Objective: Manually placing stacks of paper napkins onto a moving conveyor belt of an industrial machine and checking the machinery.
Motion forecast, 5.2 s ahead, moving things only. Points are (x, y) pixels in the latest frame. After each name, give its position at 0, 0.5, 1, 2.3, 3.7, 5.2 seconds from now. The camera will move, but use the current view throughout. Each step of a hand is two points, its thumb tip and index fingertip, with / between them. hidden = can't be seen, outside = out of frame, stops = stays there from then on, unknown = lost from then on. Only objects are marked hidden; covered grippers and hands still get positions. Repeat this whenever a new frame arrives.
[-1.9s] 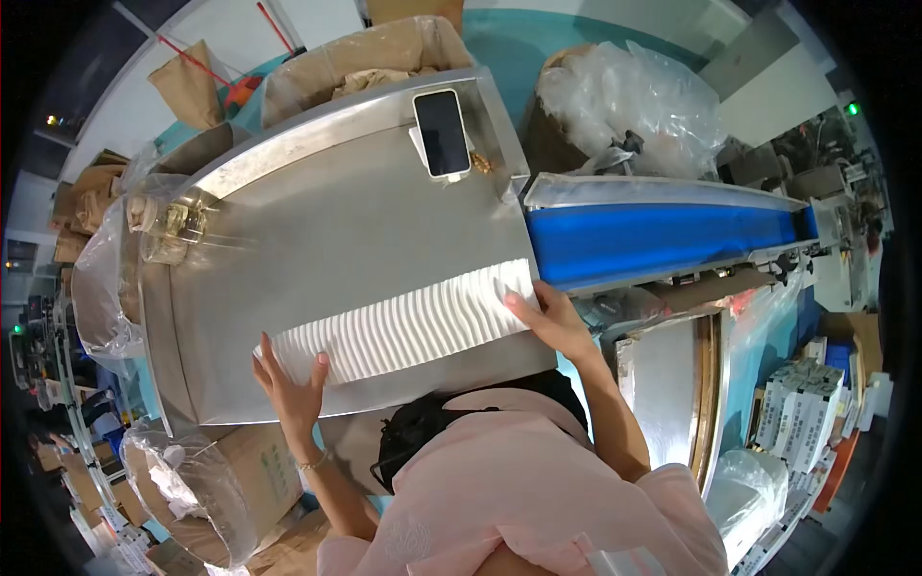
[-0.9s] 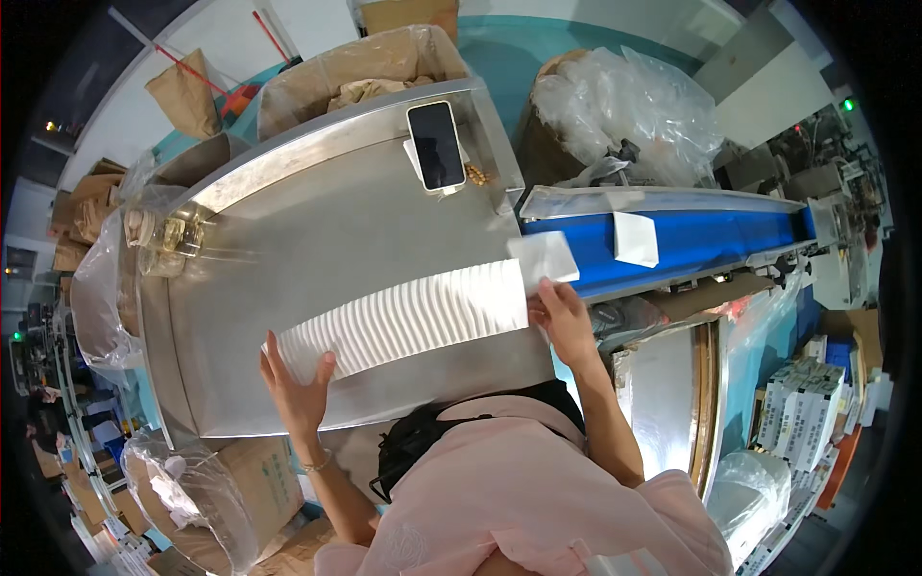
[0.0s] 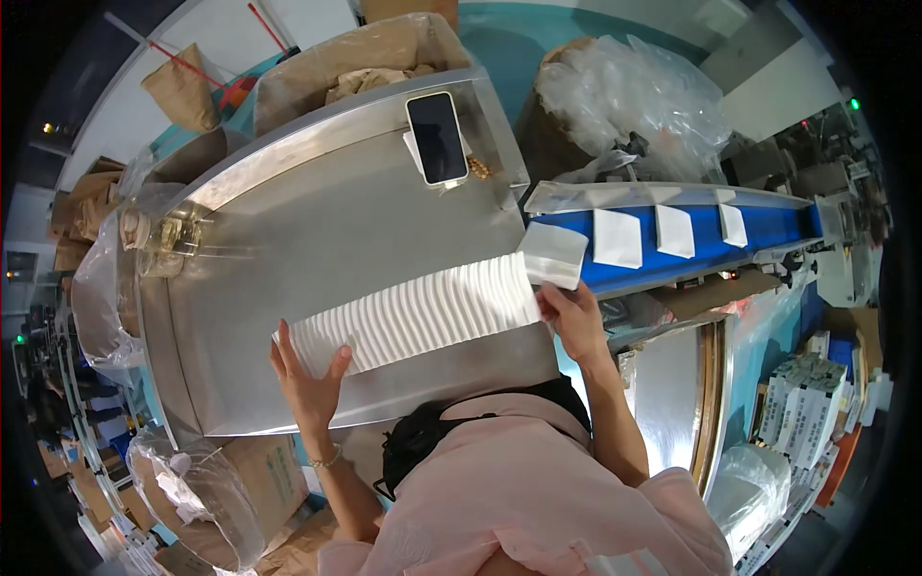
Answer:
small white napkin stack: (553, 255) (541, 250) (545, 293) (576, 243) (576, 243) hidden
left hand: (351, 351)/(280, 323) (346, 348)/(280, 320) (349, 347)/(281, 318) (348, 340)/(282, 312) (359, 338)/(290, 309) (521, 283)/(507, 243)
right hand: (547, 284)/(542, 277) (554, 272)/(547, 272) (540, 287)/(551, 296) (523, 277)/(522, 285) (524, 281)/(521, 293) (534, 292)/(535, 291)

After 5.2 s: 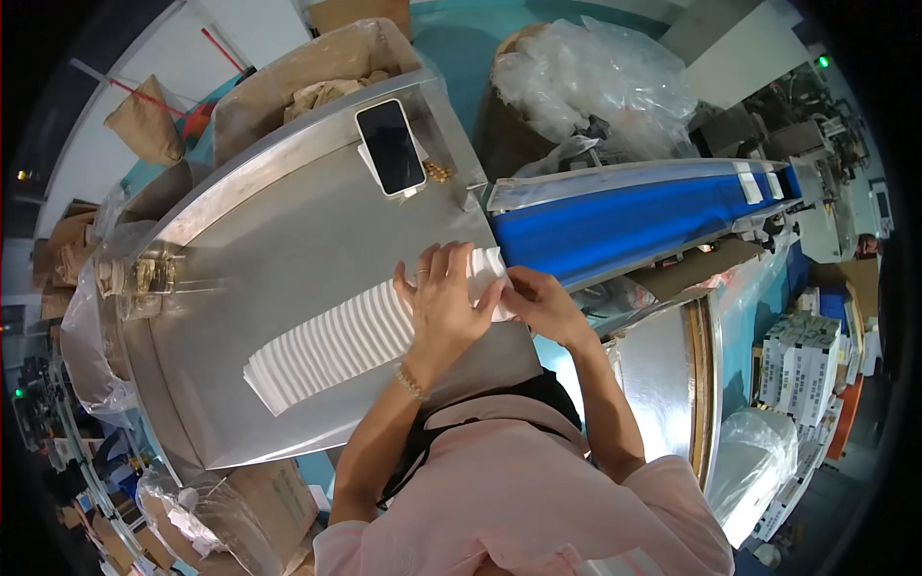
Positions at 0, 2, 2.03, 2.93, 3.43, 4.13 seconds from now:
row of white folded napkins: (367, 330) (390, 320) (390, 320) (403, 318) stops
left hand: (489, 285)/(469, 247) (309, 340)/(272, 322) (310, 340)/(272, 322) (325, 337)/(281, 321) (344, 339)/(284, 321) (357, 343)/(286, 322)
right hand: (503, 292)/(505, 291) (469, 288)/(477, 280) (467, 289)/(473, 282) (497, 278)/(494, 282) (480, 294)/(484, 285) (514, 284)/(506, 285)

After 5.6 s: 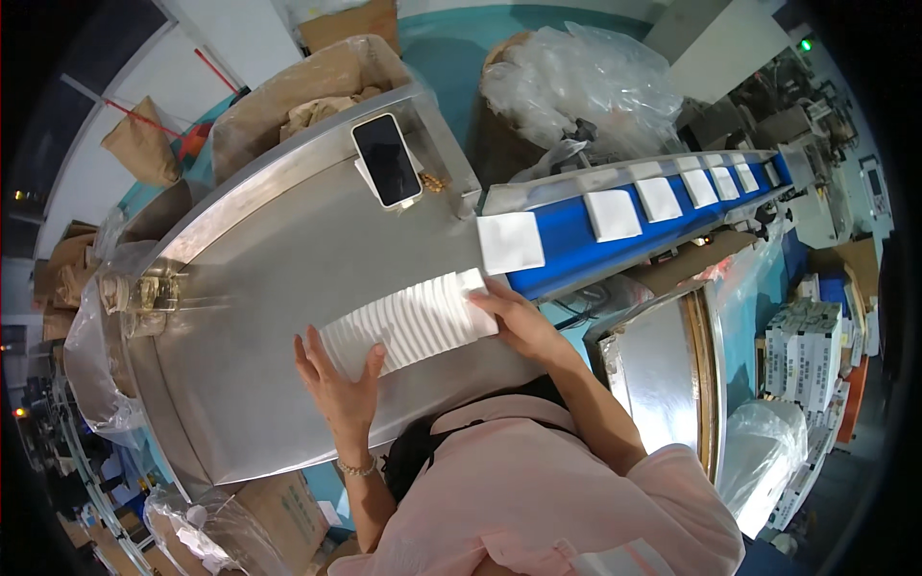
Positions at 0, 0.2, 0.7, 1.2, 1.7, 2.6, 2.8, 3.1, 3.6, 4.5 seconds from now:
small white napkin stack: hidden hidden hidden (490, 272) (718, 195) (718, 195) (718, 195) (718, 195) hidden hidden
small white napkin stack: hidden hidden hidden hidden hidden hidden (502, 274) (534, 238) (534, 238) hidden
left hand: (383, 349)/(308, 328) (387, 351)/(310, 327) (399, 351)/(315, 326) (404, 351)/(321, 321) (406, 352)/(329, 317) (418, 350)/(343, 312) (419, 349)/(343, 313) (429, 348)/(352, 310) (424, 345)/(351, 308) (450, 336)/(388, 297)
right hand: (477, 296)/(472, 281) (500, 292)/(499, 281) (491, 299)/(487, 303) (502, 277)/(492, 278) (493, 298)/(484, 299) (463, 302)/(464, 298) (502, 286)/(494, 291) (467, 306)/(465, 302) (456, 280)/(457, 287) (461, 304)/(453, 298)

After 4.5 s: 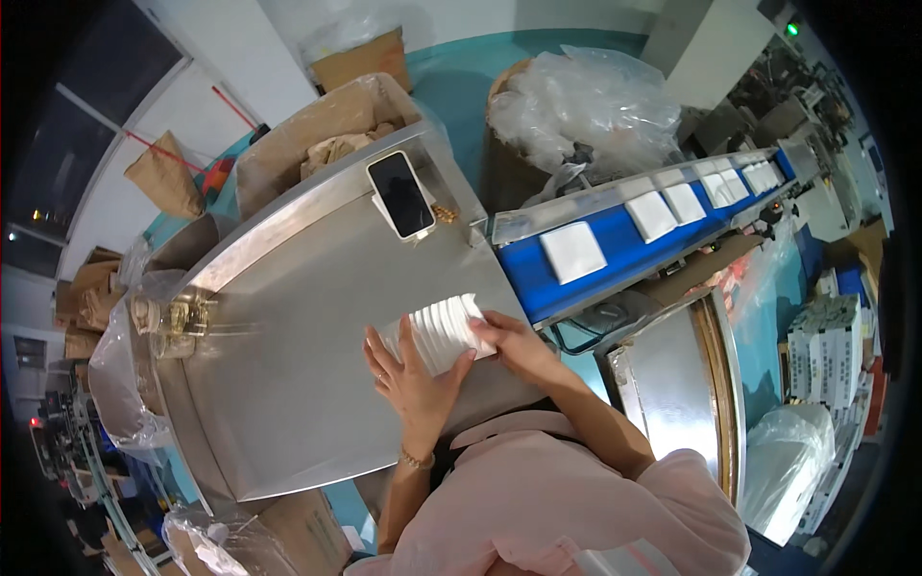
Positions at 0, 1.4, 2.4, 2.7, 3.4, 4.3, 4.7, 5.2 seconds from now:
row of white folded napkins: (438, 333) (445, 334) (455, 328) (447, 329) (454, 330) (463, 326) (441, 331) (445, 327)
small white napkin stack: hidden hidden hidden (523, 299) (715, 198) stops
small white napkin stack: hidden hidden hidden hidden hidden hidden (515, 287) (656, 216)
left hand: (464, 356)/(405, 321) (470, 353)/(423, 314) (471, 353)/(429, 311) (471, 351)/(426, 312) (483, 354)/(438, 311) (468, 346)/(425, 311) (468, 346)/(416, 310) (469, 346)/(416, 310)
right hand: (474, 326)/(468, 321) (494, 326)/(489, 332) (494, 331)/(505, 334) (506, 314)/(500, 319) (482, 326)/(477, 328) (481, 318)/(483, 319) (508, 301)/(501, 311) (515, 298)/(508, 305)

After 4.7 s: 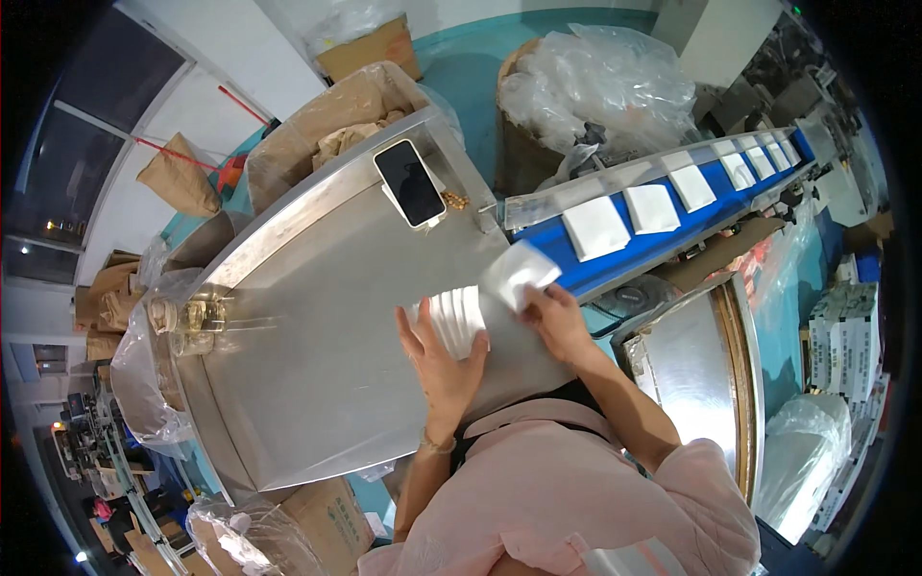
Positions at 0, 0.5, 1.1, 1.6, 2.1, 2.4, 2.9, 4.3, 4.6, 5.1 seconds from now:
row of white folded napkins: (452, 320) (457, 316) (477, 314) (442, 318) (475, 315) (486, 313) (485, 318) hidden hidden hidden
small white napkin stack: (519, 274) (664, 194) (664, 194) (664, 194) (664, 194) (664, 194) hidden hidden hidden hidden
small white napkin stack: hidden (531, 269) (695, 175) (695, 175) (695, 175) (695, 175) (695, 175) hidden hidden hidden
small white napkin stack: hidden hidden hidden (507, 278) (599, 224) (599, 224) (599, 224) hidden hidden hidden
left hand: (481, 334)/(426, 300) (481, 334)/(426, 299) (490, 332)/(434, 299) (467, 334)/(418, 306) (503, 335)/(454, 300) (495, 333)/(459, 302) (508, 340)/(464, 300) (475, 351)/(479, 325) outside outside
right hand: (521, 287)/(515, 297) (528, 284)/(522, 291) (532, 283)/(525, 289) (518, 295)/(510, 297) (502, 316)/(496, 321) (518, 289)/(513, 296) (490, 314)/(493, 313) (561, 282)/(554, 281) (525, 346)/(517, 351) (565, 463)/(558, 459)

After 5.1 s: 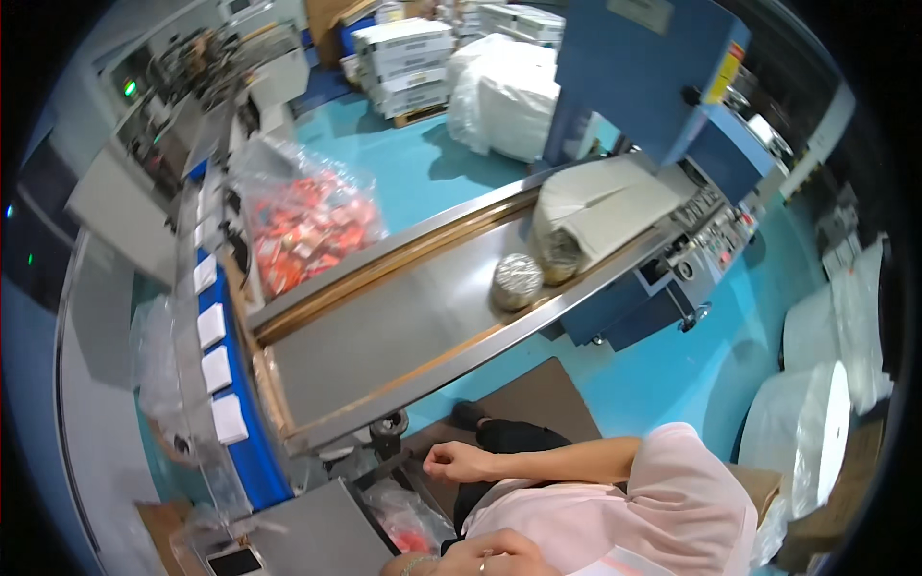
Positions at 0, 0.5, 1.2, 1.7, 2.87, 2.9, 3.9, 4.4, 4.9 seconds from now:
white folded napkin: hidden hidden hidden hidden (592, 227) (591, 232) (595, 294) (681, 368) (737, 320)
dark round tape-wrapped weight: (558, 255) (593, 228) (542, 209) (542, 209) (542, 209) (542, 209) (542, 209) (542, 209) hidden
left hand: outside (536, 315)/(518, 271) (589, 197)/(587, 187) (604, 195)/(603, 183) (573, 226)/(580, 228) (571, 230)/(578, 231) (592, 305)/(583, 300) (682, 379)/(673, 377) (728, 340)/(729, 329)
right hand: (426, 470)/(430, 472) (570, 242)/(576, 234) (616, 178)/(618, 175) (616, 181)/(616, 177) (616, 214)/(609, 199) (613, 219)/(606, 204) (607, 275)/(594, 264) (684, 338)/(672, 333) (746, 312)/(743, 299)

